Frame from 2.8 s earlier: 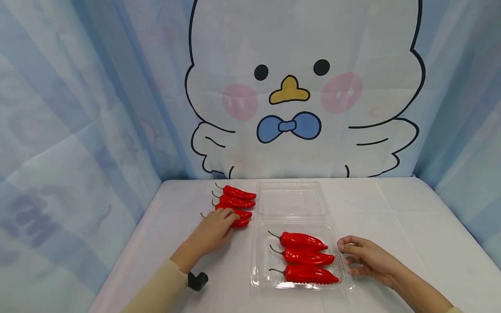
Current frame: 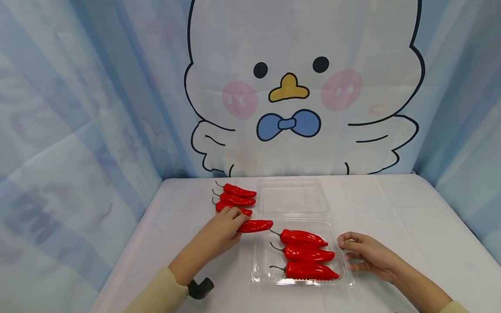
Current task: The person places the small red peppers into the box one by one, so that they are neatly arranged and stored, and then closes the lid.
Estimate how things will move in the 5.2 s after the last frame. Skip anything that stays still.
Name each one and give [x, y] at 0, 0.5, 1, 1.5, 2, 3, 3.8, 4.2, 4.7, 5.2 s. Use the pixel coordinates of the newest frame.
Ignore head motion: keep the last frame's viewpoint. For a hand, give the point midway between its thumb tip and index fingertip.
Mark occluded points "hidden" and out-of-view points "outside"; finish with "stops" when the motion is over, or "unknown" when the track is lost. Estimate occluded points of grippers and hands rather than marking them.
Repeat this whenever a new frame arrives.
small red pepper: [250, 226] [265, 234] [282, 243] [298, 252] [313, 270] stops
left hand: [247, 228] [263, 236] [274, 244] [289, 255] [305, 269] [306, 262] [286, 247] [270, 231] [257, 223] [243, 213]

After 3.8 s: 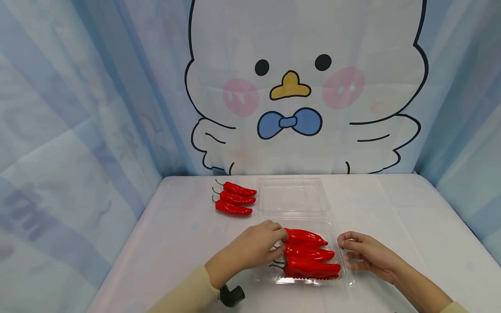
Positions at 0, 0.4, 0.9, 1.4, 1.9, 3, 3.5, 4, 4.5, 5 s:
small red pepper: [233, 208] [233, 208] [233, 208] [233, 208] [234, 208] [236, 210] [239, 209] [239, 210] [249, 216] [265, 221]
left hand: [286, 246] [270, 229] [257, 222] [243, 212] [235, 208] [234, 213] [238, 210] [238, 210] [250, 215] [266, 219]

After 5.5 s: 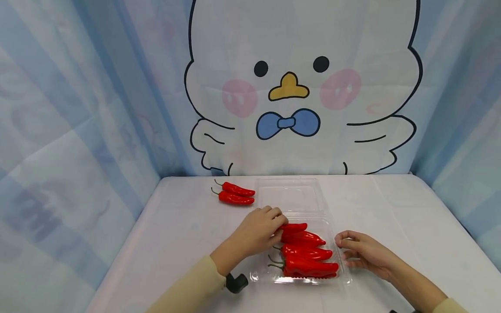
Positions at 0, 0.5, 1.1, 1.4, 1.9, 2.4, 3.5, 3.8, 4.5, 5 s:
small red pepper: [287, 229] [304, 242] [311, 254] [312, 254] [311, 252] stops
left hand: [284, 229] [300, 238] [310, 250] [310, 248] [308, 245] [304, 242] [275, 221] [267, 216] [255, 207] [247, 200]

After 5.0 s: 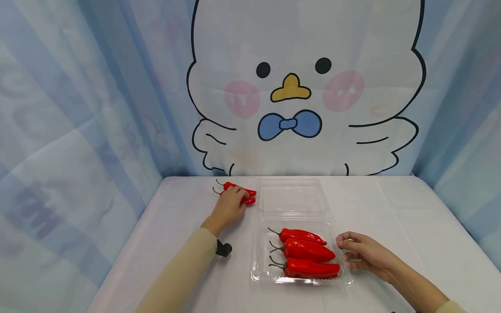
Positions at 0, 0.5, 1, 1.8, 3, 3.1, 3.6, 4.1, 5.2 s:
small red pepper: [239, 199] [239, 200] [238, 201] [239, 200] [274, 208] [278, 209] [291, 219] [303, 234] [306, 232]
left hand: [248, 201] [242, 201] [240, 203] [240, 200] [277, 206] [280, 208] [292, 218] [305, 230] [306, 228]

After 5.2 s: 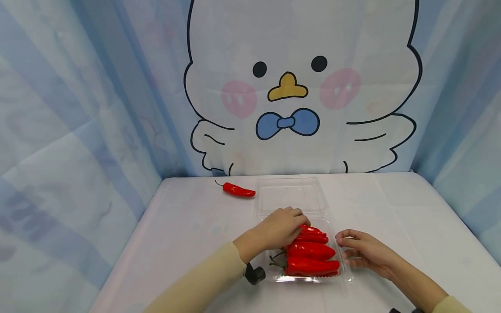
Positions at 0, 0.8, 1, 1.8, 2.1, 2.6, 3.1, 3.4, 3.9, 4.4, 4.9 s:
small red pepper: [238, 190] [238, 190] [238, 190] [238, 190] [238, 190] [239, 191] [239, 193] [238, 194] [237, 196] [237, 200] [236, 203]
left hand: [305, 226] [287, 215] [281, 212] [262, 200] [255, 195] [245, 193] [242, 193] [241, 194] [241, 196] [241, 198] [240, 201]

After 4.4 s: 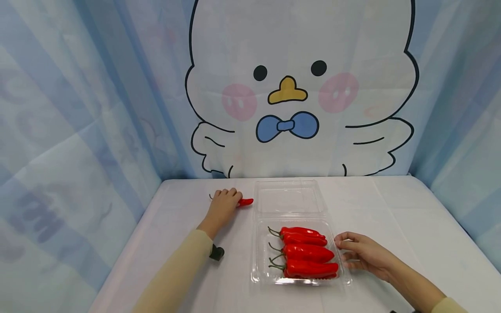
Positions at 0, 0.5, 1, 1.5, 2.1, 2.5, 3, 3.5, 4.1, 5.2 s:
small red pepper: [236, 202] [235, 205] [239, 202] [250, 203] [265, 210] [277, 214] [289, 219] [300, 223] [303, 227] [303, 227]
left hand: [241, 200] [240, 203] [243, 201] [253, 202] [268, 209] [279, 215] [292, 219] [304, 222] [296, 215] [254, 212]

